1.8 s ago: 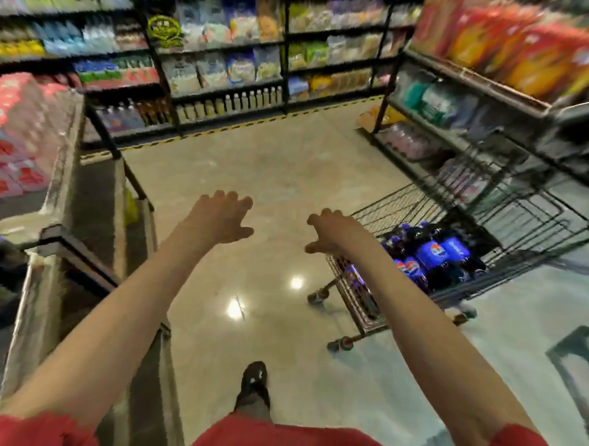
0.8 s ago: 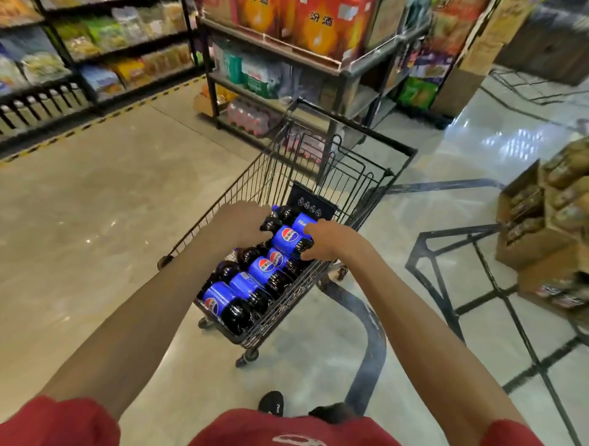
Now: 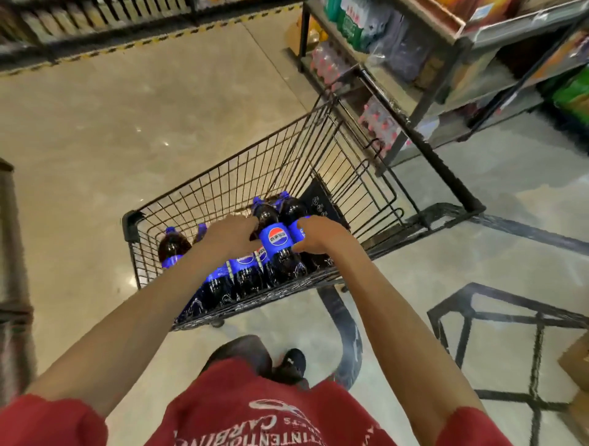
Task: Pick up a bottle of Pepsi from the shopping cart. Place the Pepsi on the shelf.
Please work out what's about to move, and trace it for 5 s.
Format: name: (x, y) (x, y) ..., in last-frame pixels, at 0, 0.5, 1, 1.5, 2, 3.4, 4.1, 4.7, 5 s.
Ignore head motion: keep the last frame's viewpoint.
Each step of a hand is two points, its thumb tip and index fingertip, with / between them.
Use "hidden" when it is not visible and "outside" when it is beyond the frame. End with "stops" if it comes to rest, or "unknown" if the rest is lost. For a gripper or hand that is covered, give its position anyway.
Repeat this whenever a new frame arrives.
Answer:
large Pepsi bottle: (275, 239) (275, 239) (275, 239) (276, 239) (271, 239) (102, 311) outside outside outside
left hand: (259, 241)/(252, 230) (263, 230)/(253, 226) (268, 223)/(253, 222) (280, 215)/(250, 220) (274, 218)/(250, 222) (131, 288)/outside unknown
right hand: (293, 247)/(299, 226) (288, 244)/(292, 234) (278, 249)/(289, 236) (271, 258)/(292, 234) (269, 259)/(283, 244) (179, 350)/(137, 288) outside outside outside

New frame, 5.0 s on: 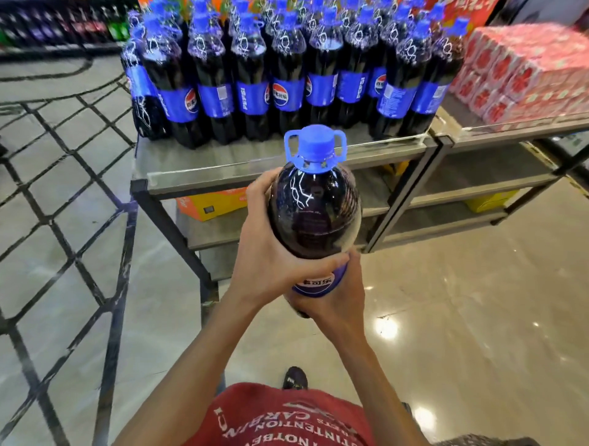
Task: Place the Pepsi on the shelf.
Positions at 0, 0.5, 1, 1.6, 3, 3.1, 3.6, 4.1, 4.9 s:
large Pepsi bottle: (316, 232) (322, 170) (345, 119) (358, 102) (367, 117) (368, 117) (369, 116) (371, 117) (365, 112)
left hand: (344, 262)/(289, 173) (344, 159)/(306, 99) (359, 86)/(333, 42) (374, 62)/(352, 28) (375, 86)/(362, 50) (374, 86)/(362, 50) (376, 84)/(361, 52) (363, 84)/(357, 55) (388, 140)/(397, 123)
right hand: (285, 292)/(328, 245) (301, 204)/(338, 172) (320, 134)/(347, 112) (341, 115)/(368, 97) (346, 119)/(379, 112) (347, 118)/(378, 112) (348, 113)/(377, 112) (348, 118)/(378, 108) (412, 166)/(431, 159)

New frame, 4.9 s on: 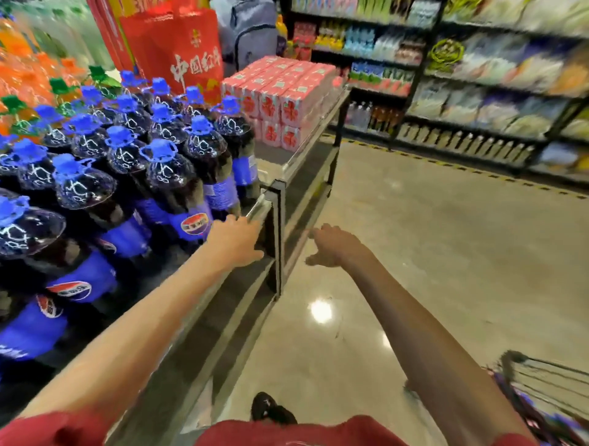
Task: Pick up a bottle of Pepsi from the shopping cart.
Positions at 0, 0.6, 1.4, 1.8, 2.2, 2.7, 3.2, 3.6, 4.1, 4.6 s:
left hand: (263, 251)/(253, 225) (446, 341)/(442, 301) outside outside outside outside outside outside outside outside
right hand: (305, 258)/(309, 234) (484, 383)/(499, 348) outside outside outside outside outside outside outside outside

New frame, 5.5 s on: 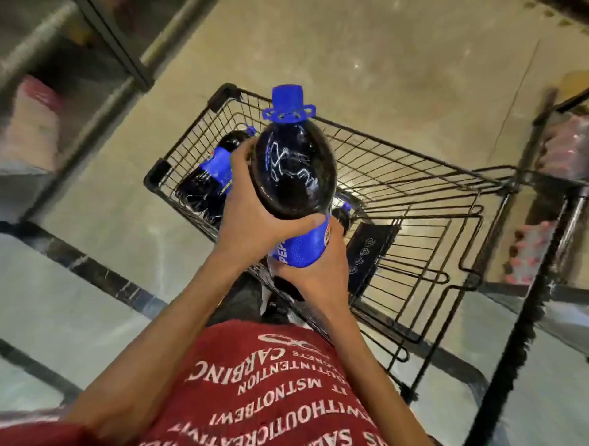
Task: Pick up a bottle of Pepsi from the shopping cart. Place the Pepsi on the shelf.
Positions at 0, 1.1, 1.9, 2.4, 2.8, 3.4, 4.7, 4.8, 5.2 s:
large Pepsi bottle: (296, 202) outside outside outside outside outside outside outside outside
left hand: (318, 218)/(265, 143) outside outside outside outside outside outside outside outside
right hand: (269, 262)/(308, 218) outside outside outside outside outside outside outside outside

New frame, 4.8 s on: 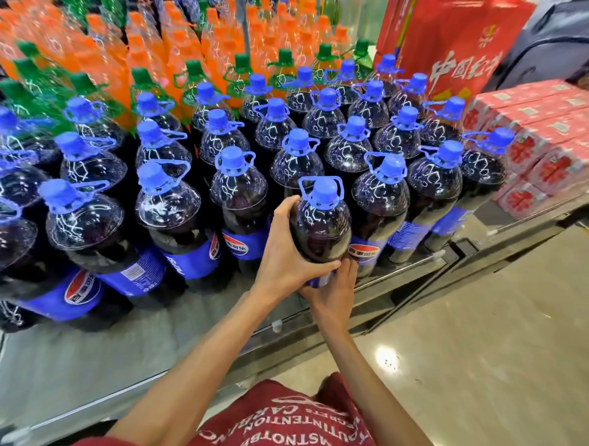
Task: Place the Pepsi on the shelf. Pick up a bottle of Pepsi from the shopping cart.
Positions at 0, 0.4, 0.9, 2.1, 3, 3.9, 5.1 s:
left hand: (338, 265)/(300, 198) (333, 266)/(300, 197) (325, 265)/(293, 200) (360, 359)/(363, 324) unknown
right hand: (295, 282)/(332, 258) (293, 279)/(335, 258) (293, 280)/(339, 256) (414, 403)/(441, 376) unknown

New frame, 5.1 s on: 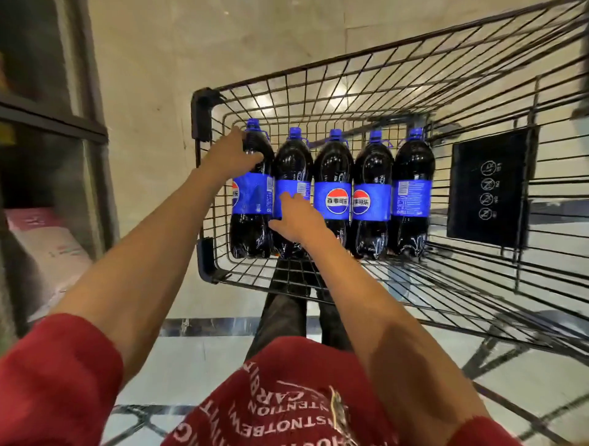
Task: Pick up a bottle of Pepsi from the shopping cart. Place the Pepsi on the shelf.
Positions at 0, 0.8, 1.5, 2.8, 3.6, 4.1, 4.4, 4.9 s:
large Pepsi bottle: (251, 195) (251, 191) (253, 191) (266, 193) (211, 164) outside outside outside
left hand: (260, 156)/(244, 138) (279, 166)/(239, 131) (280, 167)/(241, 136) (294, 170)/(256, 132) (229, 149)/(137, 84) outside unknown
right hand: (270, 223)/(285, 199) (239, 218)/(270, 208) (231, 215)/(269, 208) (240, 222)/(283, 216) (217, 231)/(253, 175) (23, 341)/(46, 233) outside outside

